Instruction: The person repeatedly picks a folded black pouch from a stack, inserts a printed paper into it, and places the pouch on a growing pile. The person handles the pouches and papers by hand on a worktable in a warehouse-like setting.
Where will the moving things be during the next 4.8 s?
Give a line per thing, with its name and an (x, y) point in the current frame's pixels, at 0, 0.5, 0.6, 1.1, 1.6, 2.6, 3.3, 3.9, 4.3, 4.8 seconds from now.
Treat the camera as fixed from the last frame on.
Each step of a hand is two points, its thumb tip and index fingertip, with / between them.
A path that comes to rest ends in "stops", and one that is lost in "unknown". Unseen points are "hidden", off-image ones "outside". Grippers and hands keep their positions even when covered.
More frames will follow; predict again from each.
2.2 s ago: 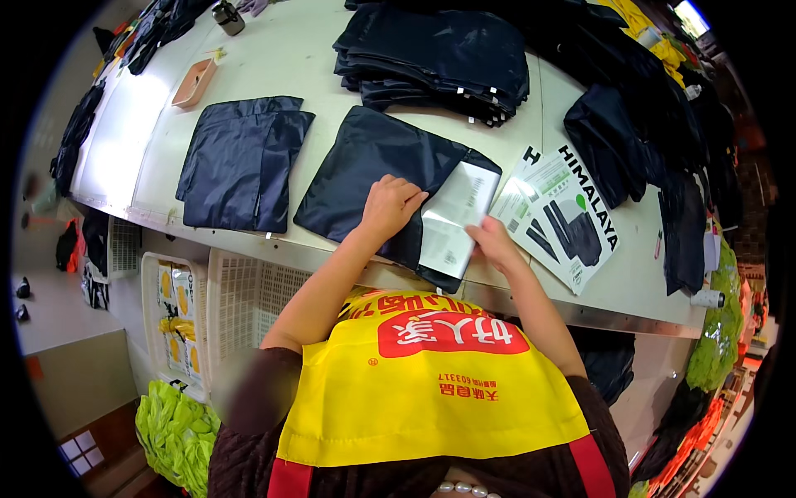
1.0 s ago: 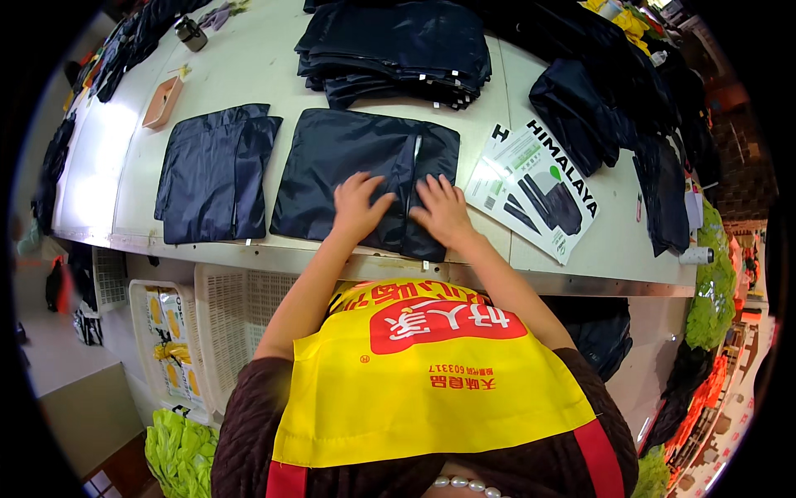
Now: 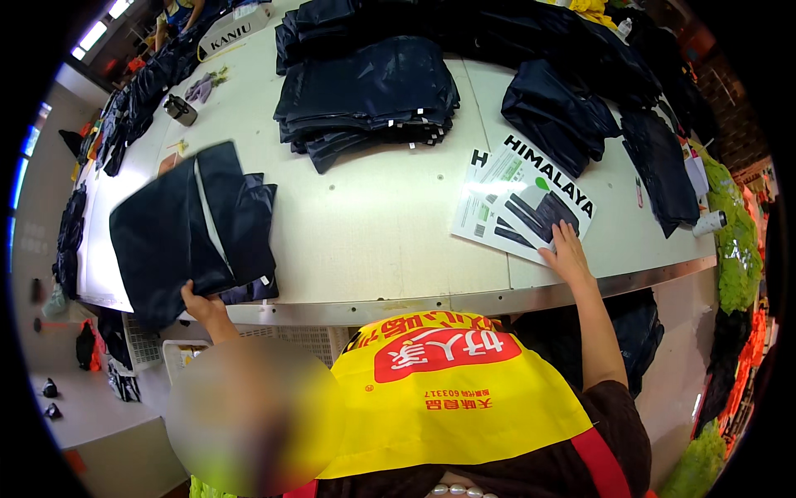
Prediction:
black zip pouch: (180, 234) (223, 244) stops
black zip pouch: (367, 83) (367, 83) (363, 82) (365, 123) (361, 224) (346, 237) (335, 257) (365, 252) (364, 249) (365, 245)
printed HIMALAYA paper sheet: (209, 222) (233, 240) stops
printed HIMALAYA paper sheet: (532, 199) (537, 205) (535, 206) (534, 206) (489, 196) (443, 250) (428, 260) (449, 246) (417, 232) (419, 226)
left hand: (188, 280)/(190, 276) (315, 150)/(309, 138) (375, 121)/(377, 105) (388, 179)/(389, 178) (398, 237)/(385, 227) (377, 240)/(374, 237) (377, 256)/(368, 256) (418, 251)/(412, 254) (398, 249)/(396, 242) (412, 249)/(403, 227)
right hand: (542, 251)/(556, 226) (550, 272)/(552, 249) (556, 271)/(555, 259) (573, 257)/(572, 248) (554, 218)/(548, 209) (467, 210)/(461, 207) (459, 234)/(452, 232) (461, 256)/(453, 253) (426, 229)/(418, 233) (425, 234)/(431, 233)

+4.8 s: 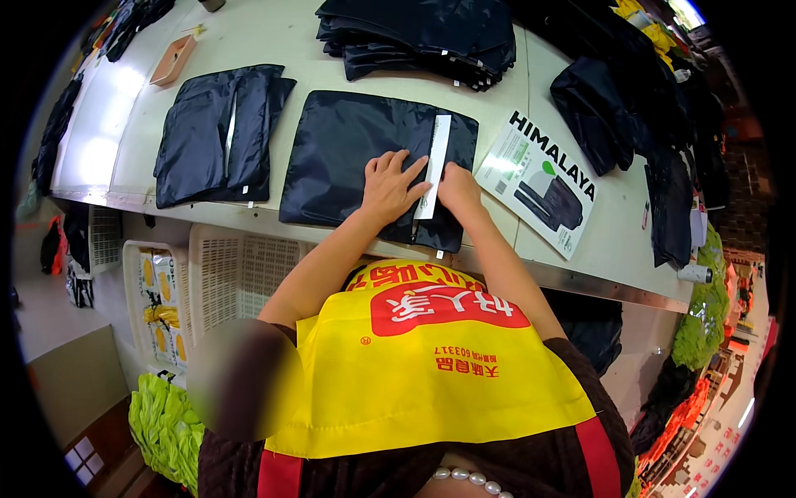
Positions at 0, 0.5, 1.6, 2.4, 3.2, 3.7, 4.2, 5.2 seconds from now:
black zip pouch: (376, 167) (376, 164) (367, 164) (180, 152) (215, 141) stops
black zip pouch: (415, 22) (415, 22) (415, 22) (415, 22) (427, 7) (386, 120) (378, 152) (366, 162)
printed HIMALAYA paper sheet: (539, 183) (539, 183) (538, 177) (538, 177) (533, 181) (543, 181) (588, 134) (450, 209)
left hand: (425, 185)/(422, 159) (416, 202)/(427, 171) (350, 223)/(348, 216) (166, 200)/(163, 192) (423, 47)/(426, 46) (387, 213)/(389, 199) (417, 188)/(409, 180) (404, 194)/(402, 190)
right hand: (440, 174)/(446, 176) (444, 166)/(447, 170) (557, 237)/(556, 229) (557, 245)/(560, 217) (560, 244)/(555, 224) (565, 231)/(565, 225) (602, 195)/(604, 182) (472, 182)/(465, 171)

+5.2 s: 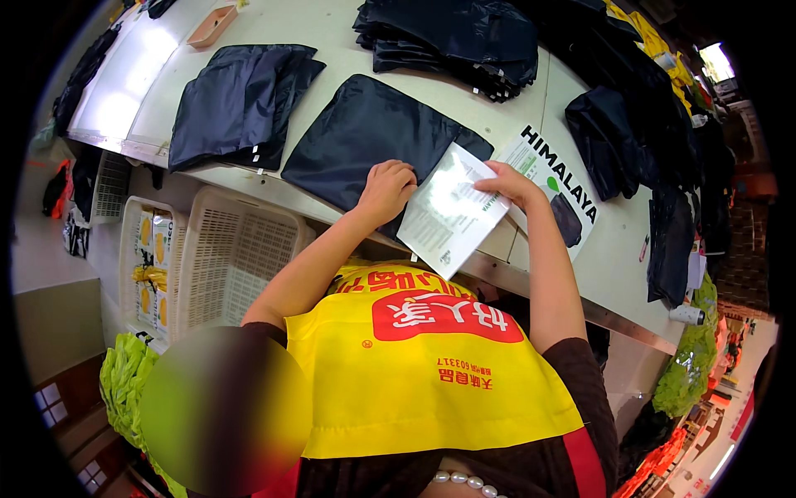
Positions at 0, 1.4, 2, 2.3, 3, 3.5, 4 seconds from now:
black zip pouch: (379, 149) (382, 157) (376, 155) (378, 159) (241, 65) (240, 105) (240, 105)
printed HIMALAYA paper sheet: (453, 209) (448, 172) (435, 154) hidden hidden hidden hidden
left hand: (410, 186)/(409, 181) (437, 176)/(437, 157) (422, 190)/(428, 162) (345, 202)/(340, 214) (226, 126)/(227, 121) (300, 68)/(288, 55) (457, 61)/(455, 59)
right hand: (478, 186)/(473, 176) (440, 166)/(449, 159) (458, 149)/(460, 151) (442, 183)/(479, 169) (532, 214)/(541, 199) (554, 273)/(558, 254) (554, 270)/(555, 260)

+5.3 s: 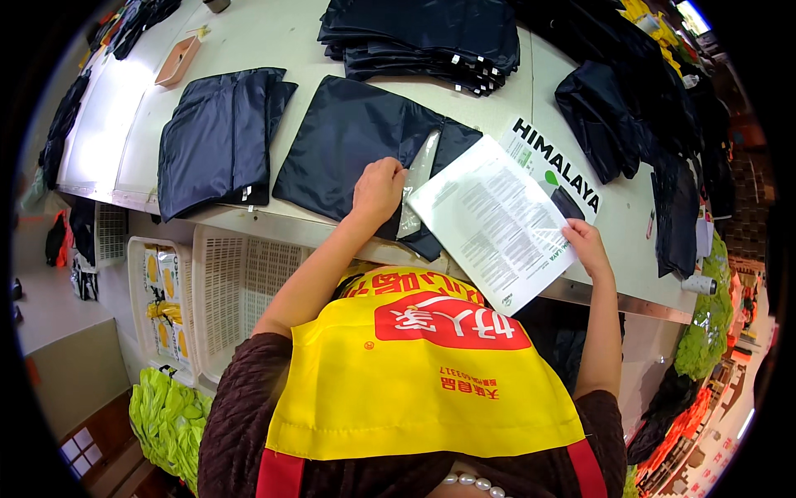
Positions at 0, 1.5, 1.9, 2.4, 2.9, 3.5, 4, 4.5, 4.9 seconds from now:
black zip pouch: (363, 159) (371, 164) (374, 163) (372, 166) (377, 170) (194, 114) (216, 140) stops
black zip pouch: (420, 27) (420, 27) (420, 27) (420, 27) (420, 27) (420, 27) (420, 27) (421, 22) (399, 119)
printed HIMALAYA paper sheet: (495, 224) (433, 177) (438, 171) (429, 154) (430, 178) (214, 106) (231, 121) stops
printed HIMALAYA paper sheet: (556, 172) (556, 172) (556, 172) (556, 172) (556, 172) (550, 191) (543, 186) stops
left hand: (404, 174)/(397, 173) (417, 178)/(421, 158) (432, 195)/(434, 166) (384, 200)/(380, 196) (372, 209)/(374, 191) (179, 180)/(173, 162) (274, 96)/(255, 85) (442, 60)/(441, 56) (402, 192)/(406, 179)
right hand: (563, 229)/(557, 227) (441, 173)/(444, 175) (467, 158)/(471, 164) (442, 193)/(475, 173) (437, 221)/(430, 207) (527, 224)/(538, 201) (559, 257)/(558, 252) (557, 259)/(558, 251) (568, 255)/(565, 240)

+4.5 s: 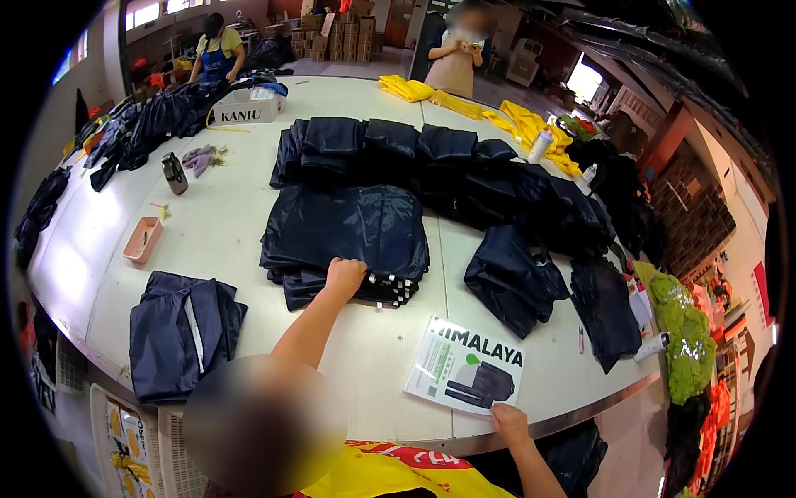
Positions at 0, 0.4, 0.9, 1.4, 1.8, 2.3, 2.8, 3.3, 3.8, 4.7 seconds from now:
black zip pouch: (345, 233) (335, 335) (319, 376) (315, 377) (316, 372) (311, 367) (316, 371) (317, 369) (315, 370) (319, 380)
printed HIMALAYA paper sheet: (466, 367) (469, 364) (482, 323) (430, 392) (405, 403) (401, 405) (363, 374) (368, 372) (369, 369) (379, 390)
left hand: (364, 276)/(363, 272) (346, 400)/(348, 389) (358, 392)/(345, 380) (354, 386)/(350, 382) (356, 391)/(354, 386) (354, 392)/(351, 387) (347, 381)/(349, 375) (362, 390)/(359, 371) (360, 397)/(361, 375) (311, 420)/(306, 398)
right hand: (495, 416)/(493, 410) (504, 410)/(498, 399) (520, 377)/(517, 366) (482, 392)/(477, 386) (428, 377)/(422, 373) (433, 414)/(427, 413) (373, 369)/(363, 372) (375, 376)/(384, 377) (391, 374)/(397, 366) (416, 380)/(411, 379)

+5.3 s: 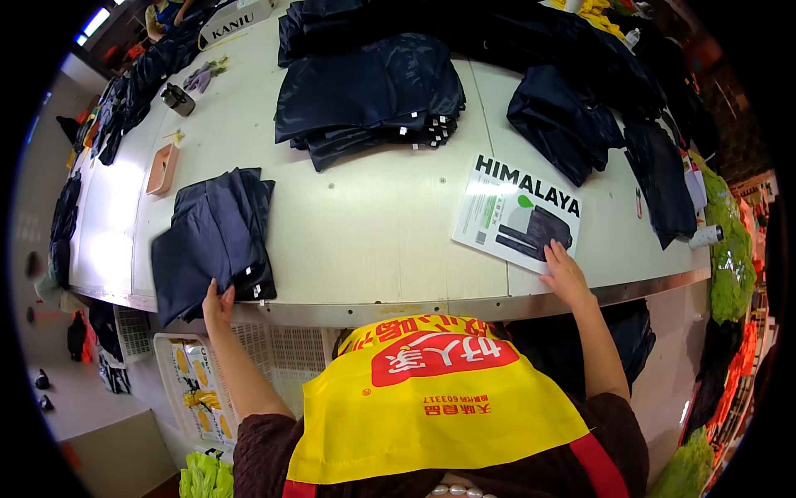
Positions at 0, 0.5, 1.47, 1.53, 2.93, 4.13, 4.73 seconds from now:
black zip pouch: (363, 90) (357, 93) (392, 232) (386, 222) (392, 225) (384, 227) (378, 243)
printed HIMALAYA paper sheet: (519, 215) (519, 202) (553, 167) (509, 196) (448, 285) (405, 258) (355, 308)
left hand: (208, 279)/(214, 281) (352, 120)/(348, 112) (389, 281)/(381, 264) (396, 272)/(391, 252) (423, 271)/(425, 261) (438, 264)/(437, 239) (360, 278)/(368, 271)
right hand: (546, 277)/(549, 249) (555, 268)/(555, 266) (593, 239)/(592, 224) (574, 236)/(571, 222) (483, 266)/(479, 267) (465, 234)/(473, 223) (438, 283)/(426, 279)

